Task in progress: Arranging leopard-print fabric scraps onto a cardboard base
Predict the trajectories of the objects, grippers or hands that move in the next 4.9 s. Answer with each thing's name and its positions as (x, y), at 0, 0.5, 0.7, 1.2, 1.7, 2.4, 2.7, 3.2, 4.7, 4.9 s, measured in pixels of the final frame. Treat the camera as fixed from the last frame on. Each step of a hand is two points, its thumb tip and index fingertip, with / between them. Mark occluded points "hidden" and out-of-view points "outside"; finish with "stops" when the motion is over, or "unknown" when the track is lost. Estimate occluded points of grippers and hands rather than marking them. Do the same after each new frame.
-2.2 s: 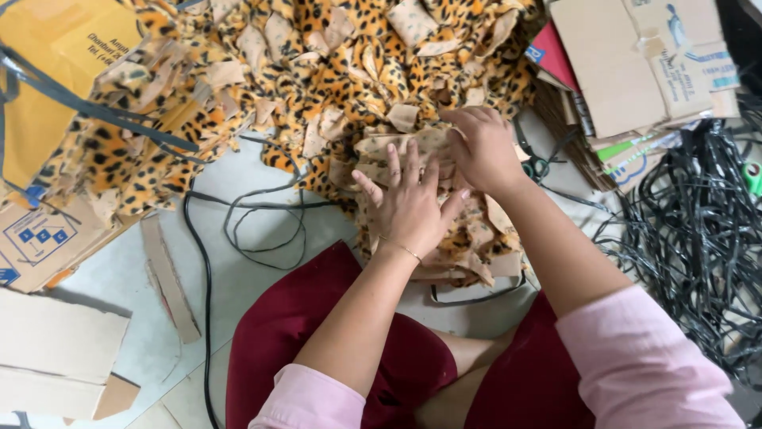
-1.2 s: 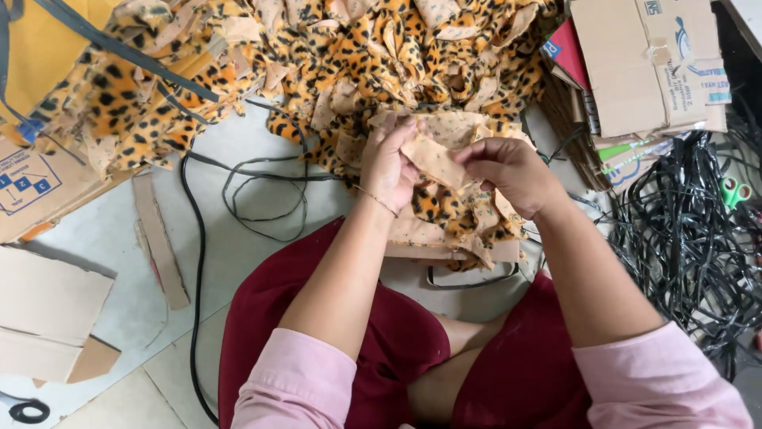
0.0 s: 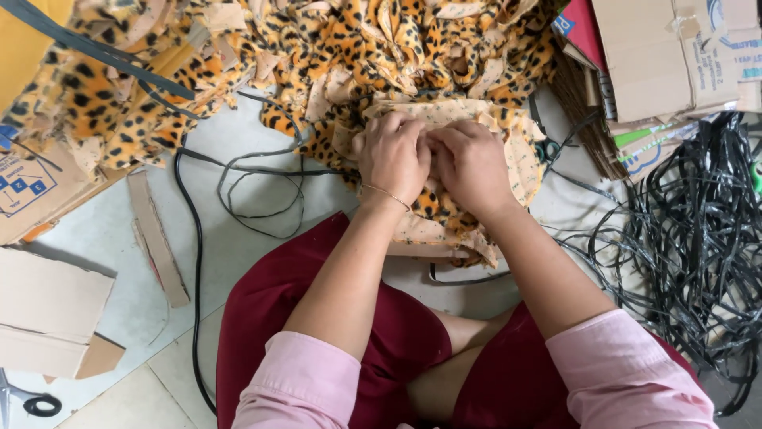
wide beige-backed fabric scrap: hidden hidden (404, 19) (492, 144) (500, 228) (500, 230) (499, 232) (504, 244) (505, 234) (502, 234)
left hand: (422, 144)/(422, 130) (415, 131)/(408, 102) (415, 125)/(405, 95) (480, 169)/(448, 103) (475, 228)/(464, 195) (490, 238)/(489, 209) (480, 250)/(474, 221) (479, 243)/(484, 233) (480, 221)/(468, 216) (474, 225)/(462, 220)
right hand: (436, 145)/(429, 137) (427, 90)/(416, 82) (437, 65)/(413, 31) (516, 148)/(514, 125) (524, 236)/(518, 222) (515, 240)/(513, 235) (523, 244)/(520, 239) (520, 246)/(521, 232) (525, 213)/(526, 199) (524, 211)/(525, 195)

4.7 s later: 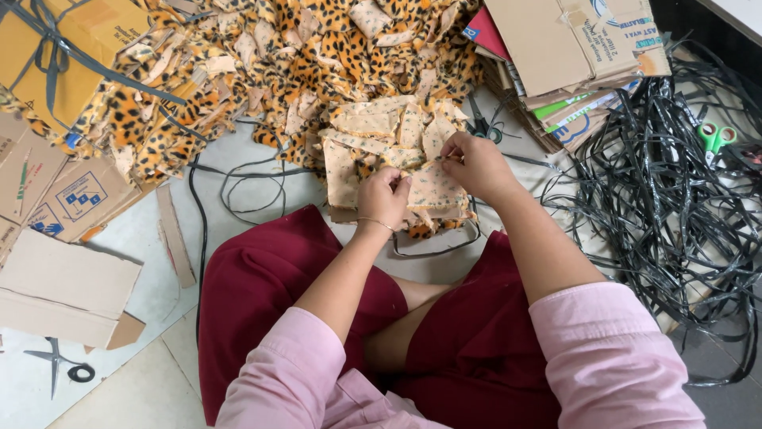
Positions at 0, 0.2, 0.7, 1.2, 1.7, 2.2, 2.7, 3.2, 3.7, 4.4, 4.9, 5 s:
long beige-backed fabric scrap: (369, 18) (369, 18) (369, 18) (369, 18) (369, 18) (369, 18) (369, 18) (347, 10) (360, 117) (345, 167) (360, 150) (358, 147)
left hand: (412, 181)/(404, 179) (412, 188)/(404, 186) (414, 181)/(410, 166) (422, 200)/(421, 188) (426, 193)/(420, 178) (395, 149)/(387, 124) (360, 116)/(336, 85) (360, 109)/(329, 78) (354, 98)/(343, 79) (337, 159)/(337, 111) (353, 132)/(361, 97) (354, 130)/(360, 98)
right hand: (446, 168)/(445, 157) (447, 167)/(446, 155) (447, 163)/(449, 146) (440, 189)/(440, 179) (434, 176)/(435, 169) (420, 152)/(422, 142) (359, 68)/(364, 60) (353, 30)/(355, 10) (370, 103)/(370, 80) (366, 202)/(371, 156) (367, 195)/(367, 186) (364, 197)/(363, 187)

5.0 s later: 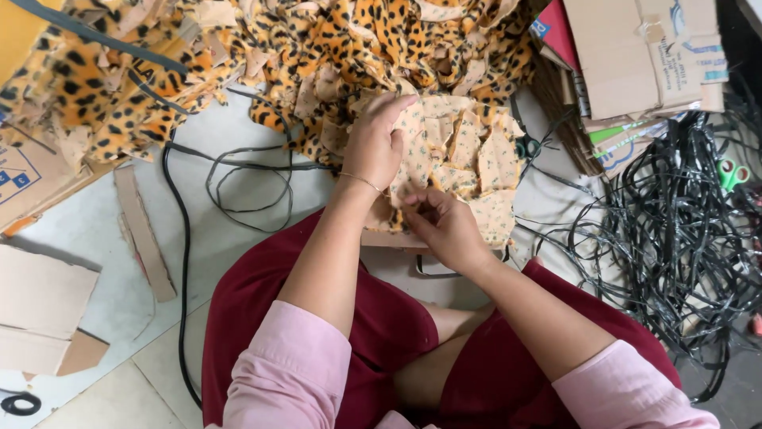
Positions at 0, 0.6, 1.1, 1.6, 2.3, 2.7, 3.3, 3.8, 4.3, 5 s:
long beige-backed fabric scrap: (410, 161) (387, 168) (386, 165) (384, 168) (368, 179) (372, 157) stops
short leopard-print fabric strip: hidden hidden hidden hidden hidden (392, 53) (411, 78) (425, 162) (458, 148) (448, 215)
left hand: (399, 133)/(415, 96) (382, 128)/(391, 109) (376, 127)/(389, 110) (375, 128)/(388, 113) (389, 117)/(371, 79) (394, 113)/(375, 76) (391, 67)/(423, 93) (405, 105)/(388, 86) (389, 139)/(394, 115) (384, 219)/(388, 214)
right hand: (405, 218)/(403, 204) (385, 224)/(381, 214) (383, 231)/(378, 218) (377, 240)/(364, 237) (395, 180)/(388, 173) (406, 71)/(390, 59) (431, 128)/(430, 122) (494, 229)/(489, 225) (538, 161)/(529, 160) (517, 215)/(519, 210)

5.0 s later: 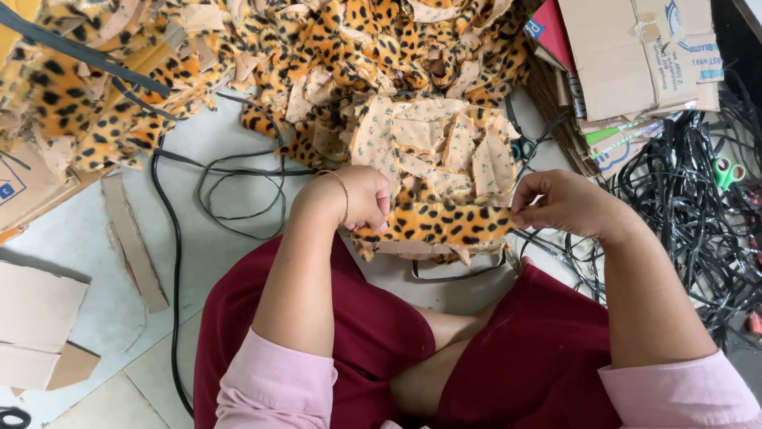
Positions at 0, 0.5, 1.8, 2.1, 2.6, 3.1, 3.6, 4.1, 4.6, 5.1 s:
long leopard-print fabric scrap: hidden hidden hidden (410, 78) (366, 29) (368, 109) (374, 108) (429, 148) (435, 137) (451, 156)
left hand: (379, 228)/(383, 224) (379, 233)/(378, 219) (393, 131)/(386, 118) (393, 127)/(383, 110) (363, 83)/(374, 78) (367, 93)/(374, 81) (299, 76)/(306, 67) (386, 102)/(392, 107) (378, 101)/(406, 103) (401, 128)/(398, 117)
right hand: (513, 221)/(515, 216) (511, 227)/(508, 220) (462, 165)/(464, 153) (415, 83)/(408, 79) (409, 37)/(403, 31) (438, 179)/(426, 197) (532, 162)/(516, 129) (538, 161)/(536, 161) (578, 157)/(557, 139) (527, 183)/(541, 103)

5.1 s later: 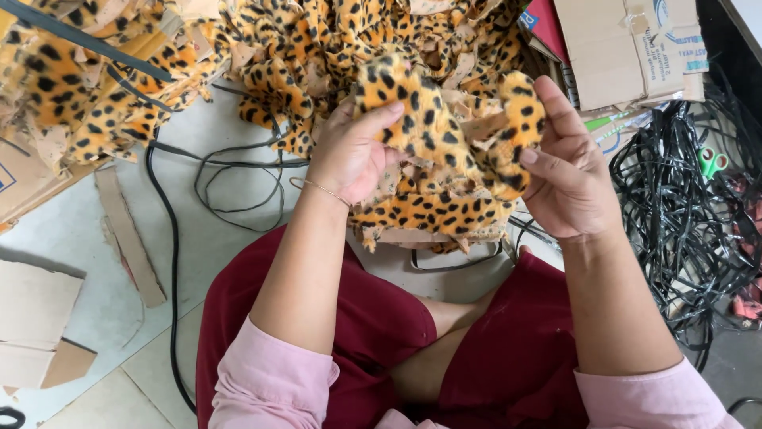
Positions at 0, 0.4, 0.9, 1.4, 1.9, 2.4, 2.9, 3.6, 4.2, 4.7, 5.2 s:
long leopard-print fabric scrap: (450, 137) (464, 128) (444, 154) (439, 168) (439, 169) (439, 161) (439, 153) (453, 142) (465, 137) (460, 150) (448, 147)
left hand: (401, 109)/(398, 99) (426, 109)/(432, 96) (406, 153)/(419, 100) (395, 163)/(426, 125) (398, 160)/(427, 122) (395, 137)/(430, 99) (402, 137)/(418, 102) (457, 169)/(444, 174) (481, 181)/(473, 146) (474, 192)/(452, 157) (470, 204)/(476, 177)
right hand: (524, 161)/(537, 84) (515, 161)/(531, 64) (482, 200)/(489, 94) (459, 171)/(460, 126) (465, 177)/(481, 117) (486, 147)/(487, 90) (482, 157)/(483, 97) (501, 127)/(538, 74) (499, 128)/(528, 69) (475, 147)/(483, 95) (490, 126)/(504, 81)

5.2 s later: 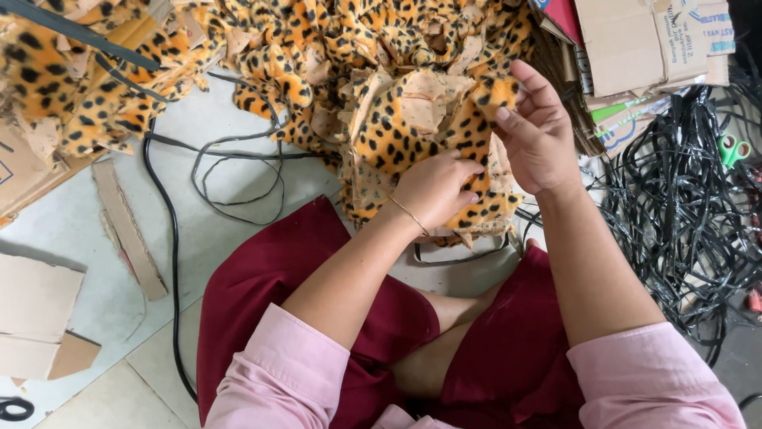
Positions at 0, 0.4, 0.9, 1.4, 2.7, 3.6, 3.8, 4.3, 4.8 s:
long leopard-print fabric scrap: (452, 137) (464, 129) (473, 134) (472, 130) (475, 144) (449, 135) (448, 128) (452, 127) (439, 130)
left hand: (475, 197)/(482, 168) (486, 185)/(477, 176) (459, 131)/(453, 96) (464, 133)/(454, 89) (474, 149)/(470, 141) (501, 196)/(494, 149) (495, 203)/(489, 148) (499, 210)/(490, 153) (510, 192)/(488, 148)
right hand: (498, 115)/(514, 66) (509, 111)/(525, 55) (508, 120)/(511, 66) (513, 126)/(512, 60) (486, 117)/(506, 103) (497, 89)/(510, 56) (488, 90)/(515, 52) (502, 76)/(521, 38) (530, 62)/(512, 52)

